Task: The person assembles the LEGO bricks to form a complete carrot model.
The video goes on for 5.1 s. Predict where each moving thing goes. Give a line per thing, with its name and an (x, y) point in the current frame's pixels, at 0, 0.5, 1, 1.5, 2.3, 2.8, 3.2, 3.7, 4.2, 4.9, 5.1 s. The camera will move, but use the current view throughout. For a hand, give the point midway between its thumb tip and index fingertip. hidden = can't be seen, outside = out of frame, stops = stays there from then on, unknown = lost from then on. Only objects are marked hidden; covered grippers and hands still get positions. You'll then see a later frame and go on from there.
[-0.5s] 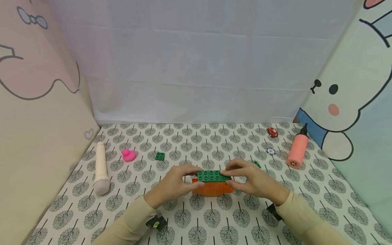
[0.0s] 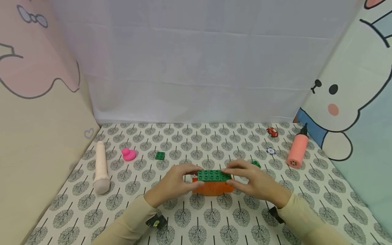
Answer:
small square green LEGO brick: (256, 164) (256, 164) (254, 165) (251, 158) (233, 173) stops
left hand: (204, 179) (204, 178) (204, 178) (204, 178) (204, 178) (204, 178) (203, 178) (203, 178) (179, 160) (161, 155) (161, 154)
right hand: (226, 177) (249, 159) (252, 164) (249, 158) (231, 175) stops

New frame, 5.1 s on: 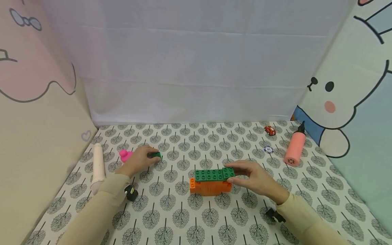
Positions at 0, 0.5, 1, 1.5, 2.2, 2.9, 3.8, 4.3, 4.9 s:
small square green LEGO brick: (228, 173) (229, 173) (228, 172) (228, 172) (229, 173) (228, 173) (228, 173) (226, 161) (222, 162)
small square green LEGO brick: (156, 155) (170, 159) (190, 171) (194, 174) (195, 175) (194, 175) (195, 174) (194, 162) (195, 163)
left hand: (159, 155) (173, 159) (193, 172) (197, 175) (198, 176) (198, 176) (194, 187) (192, 181) (193, 180)
right hand: (226, 173) (225, 173) (226, 173) (225, 173) (225, 173) (225, 173) (224, 186) (225, 179) (224, 178)

